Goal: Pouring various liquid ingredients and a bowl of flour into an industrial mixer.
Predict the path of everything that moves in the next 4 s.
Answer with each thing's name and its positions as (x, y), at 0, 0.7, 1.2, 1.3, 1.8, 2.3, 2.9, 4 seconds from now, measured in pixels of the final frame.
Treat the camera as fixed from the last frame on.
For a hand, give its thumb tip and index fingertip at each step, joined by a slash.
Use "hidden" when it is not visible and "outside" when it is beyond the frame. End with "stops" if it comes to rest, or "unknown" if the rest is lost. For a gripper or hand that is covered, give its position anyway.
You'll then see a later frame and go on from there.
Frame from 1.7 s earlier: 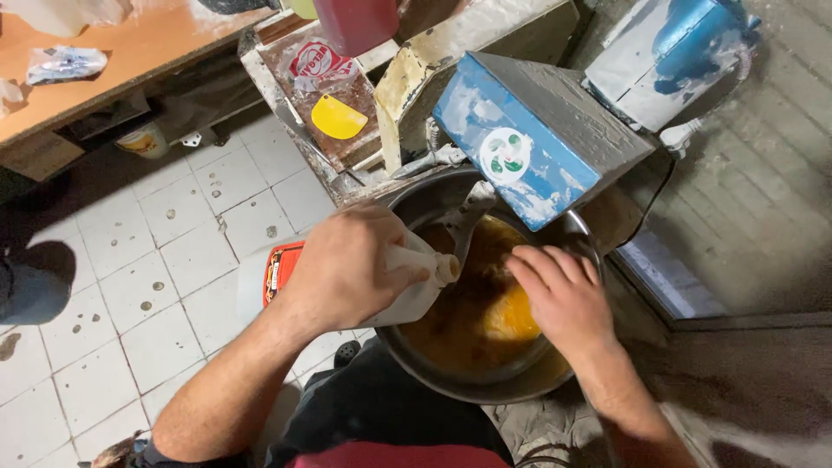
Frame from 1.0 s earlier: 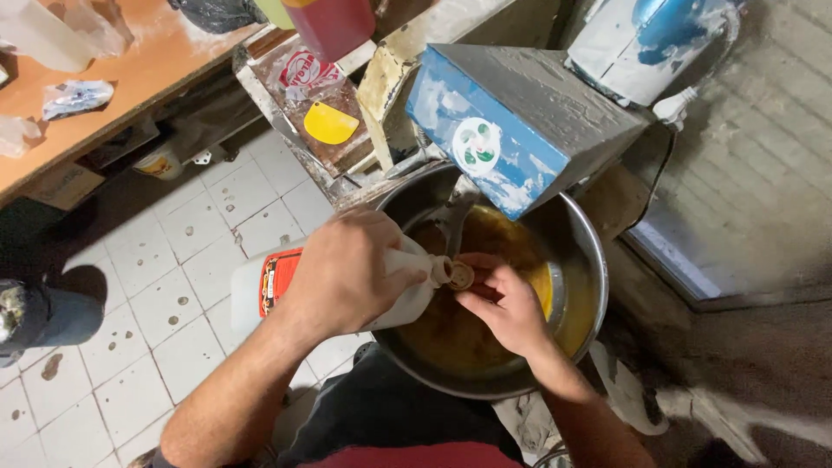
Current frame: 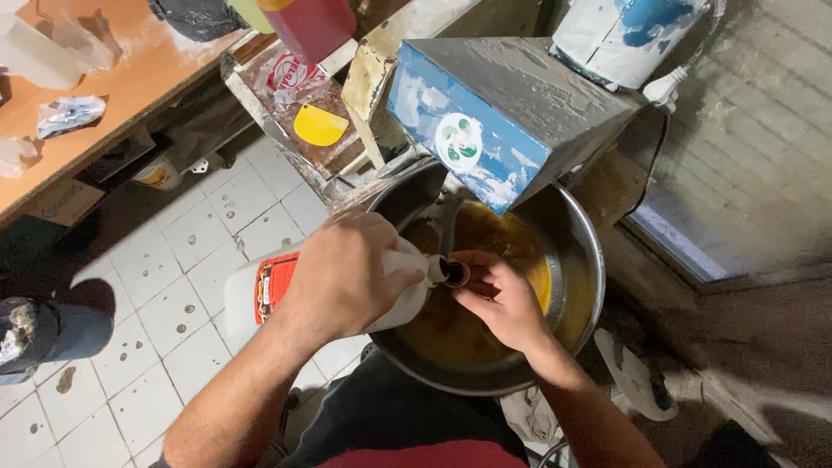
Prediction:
white plastic jug of dark liquid with red label: (330, 289) (328, 289) (327, 289) (327, 289) (327, 291) (310, 290) (219, 300) (283, 284)
small white jug cap: (456, 273) (455, 273) (455, 273) (455, 273) (455, 273) (510, 251) (492, 294) hidden
left hand: (414, 279)/(388, 257) (418, 279)/(389, 259) (416, 279)/(390, 259) (415, 279)/(389, 259) (411, 280)/(385, 260) (323, 282)/(299, 260) (185, 303)/(160, 308) (258, 277)/(236, 271)
right hand: (459, 296)/(460, 260) (460, 296)/(460, 260) (459, 296)/(459, 258) (458, 296)/(459, 259) (458, 297)/(459, 261) (518, 267)/(499, 240) (498, 306)/(497, 271) (489, 264)/(494, 235)

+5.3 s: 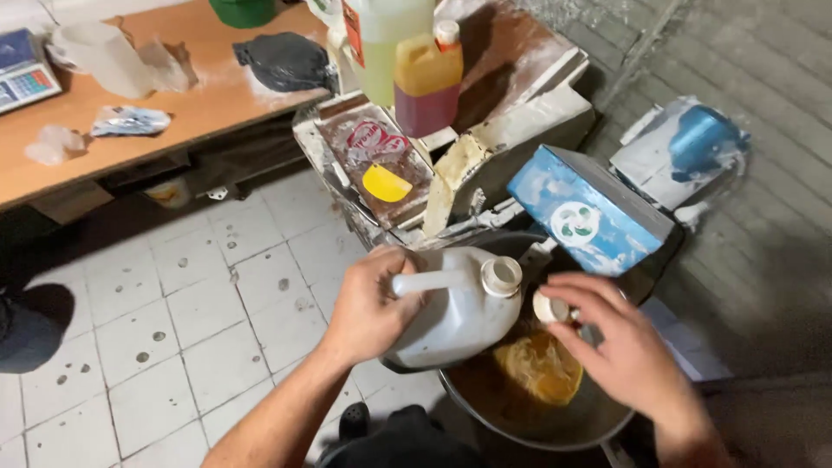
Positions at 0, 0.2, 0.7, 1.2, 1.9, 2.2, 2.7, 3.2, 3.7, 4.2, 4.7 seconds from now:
white plastic jug of dark liquid with red label: (445, 309) (449, 309) (456, 309) (459, 309) (461, 308) (461, 309) (463, 306) (464, 306) (462, 303) (463, 304) (396, 293)
small white jug cap: (550, 306) (532, 275) (509, 276) (508, 271) (510, 266) (509, 268) (510, 268) (509, 270) (511, 269) (506, 267) (395, 243)
left hand: (422, 292)/(409, 289) (427, 289)/(412, 285) (429, 292)/(415, 285) (433, 291)/(415, 284) (431, 293)/(415, 284) (432, 292)/(417, 284) (431, 291)/(416, 282) (432, 291)/(418, 282) (436, 288)/(422, 277) (431, 287)/(415, 279) (328, 271)/(311, 272)
right hand: (552, 331)/(546, 292) (543, 299)/(530, 258) (532, 281)/(499, 272) (530, 292)/(492, 255) (511, 289)/(534, 259) (511, 287)/(536, 246) (506, 282)/(529, 246) (503, 285)/(521, 249) (511, 288)/(505, 247) (509, 291)/(505, 245) (402, 271)/(413, 229)

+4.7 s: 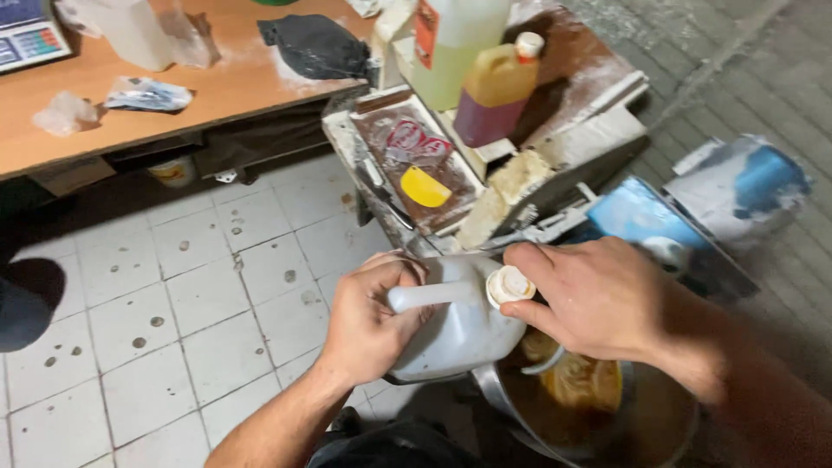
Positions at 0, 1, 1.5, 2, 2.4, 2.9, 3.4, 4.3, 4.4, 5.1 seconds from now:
white plastic jug of dark liquid with red label: (452, 316) (311, 30) outside outside stops
small white jug cap: (511, 286) (340, 7) outside outside stops
brown cloth rag: hidden hidden hidden hidden (190, 429) outside (87, 306) outside outside outside
left hand: (429, 307)/(411, 307) (304, 46)/(291, 44) outside (398, 14)/outside (329, 255)/(361, 243) (252, 358)/(292, 347) (199, 349)/(215, 403) (1, 199)/(63, 165) (18, 199)/(67, 165) outside
right hand: (507, 312)/(515, 266) (359, 244)/(366, 237) unknown

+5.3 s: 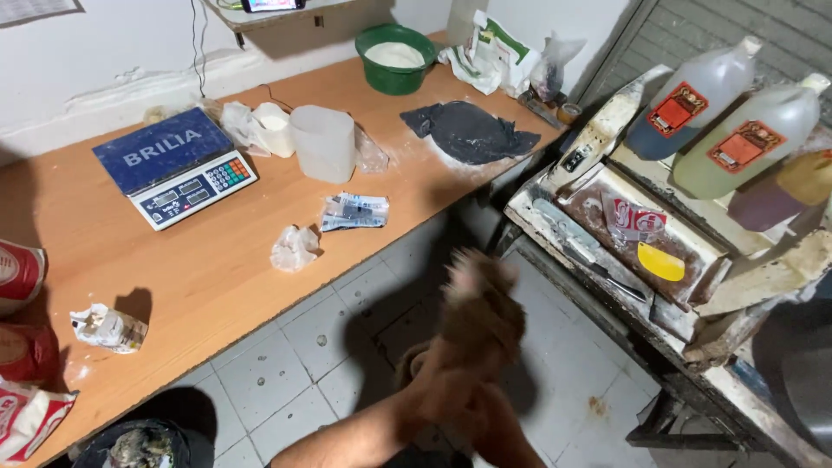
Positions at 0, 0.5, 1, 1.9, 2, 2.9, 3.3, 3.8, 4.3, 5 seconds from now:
brown cloth rag: (481, 306) (514, 360) (583, 398) outside outside hidden hidden hidden hidden hidden
left hand: (490, 339)/(494, 308) (509, 387)/(513, 339) (534, 416)/(549, 389) outside outside (544, 465)/(542, 443) (508, 348)/(513, 315) (348, 281)/(342, 264) (319, 247)/(308, 220) (360, 232)/(356, 211)
right hand: (472, 390)/(477, 359) (503, 384)/(519, 350) (551, 420)/(548, 396) outside outside outside (488, 336)/(465, 313) (406, 266)/(402, 256) (379, 217)/(369, 198) (414, 89)/(409, 93)

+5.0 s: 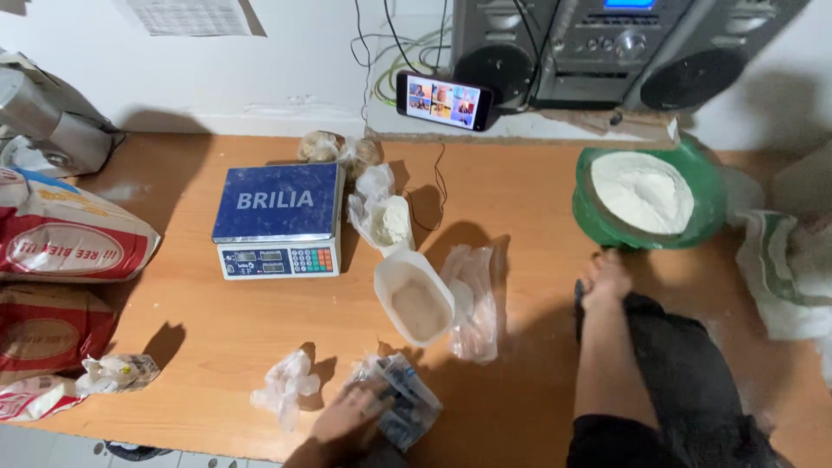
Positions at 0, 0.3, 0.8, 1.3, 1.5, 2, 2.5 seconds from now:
green plastic bowl of flour: (646, 195) (650, 201) (602, 238) (563, 293) (558, 308) (540, 364) (519, 395)
blue and white plastic packet: (397, 398) (381, 392) (365, 372) stops
left hand: (374, 427)/(389, 398) (372, 424)/(381, 402) (422, 419)/(439, 403) (422, 427)/(438, 411) (392, 441)/(403, 423) (364, 455)/(374, 435) (372, 453)/(382, 429)
right hand: (615, 255)/(605, 252) (634, 236)/(629, 236) (588, 293)/(593, 289) (560, 365)/(581, 364) (546, 378)/(558, 371) (509, 430)/(517, 420) outside

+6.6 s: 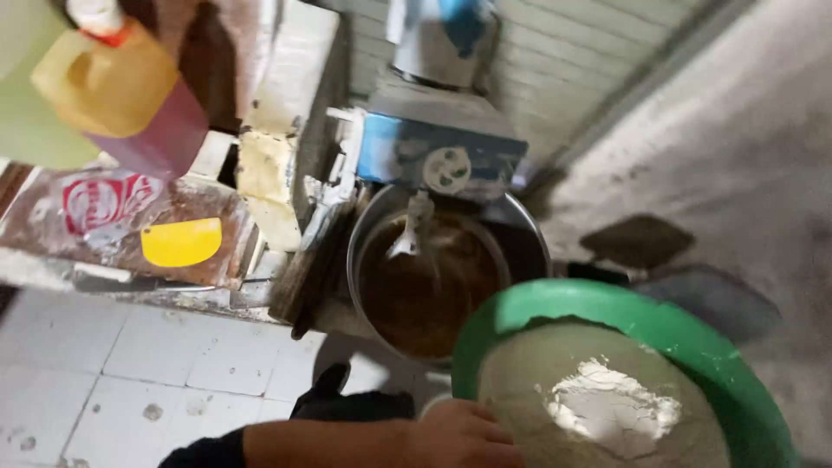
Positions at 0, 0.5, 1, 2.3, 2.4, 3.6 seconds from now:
green plastic bowl of flour: (618, 390) (619, 333) (592, 312) (580, 306) (580, 300) (602, 318)
left hand: outside/(520, 462) (561, 420)/(550, 418) (535, 395)/(524, 388) (482, 361)/(477, 355) (499, 410)/(496, 399) (503, 392)/(493, 407)

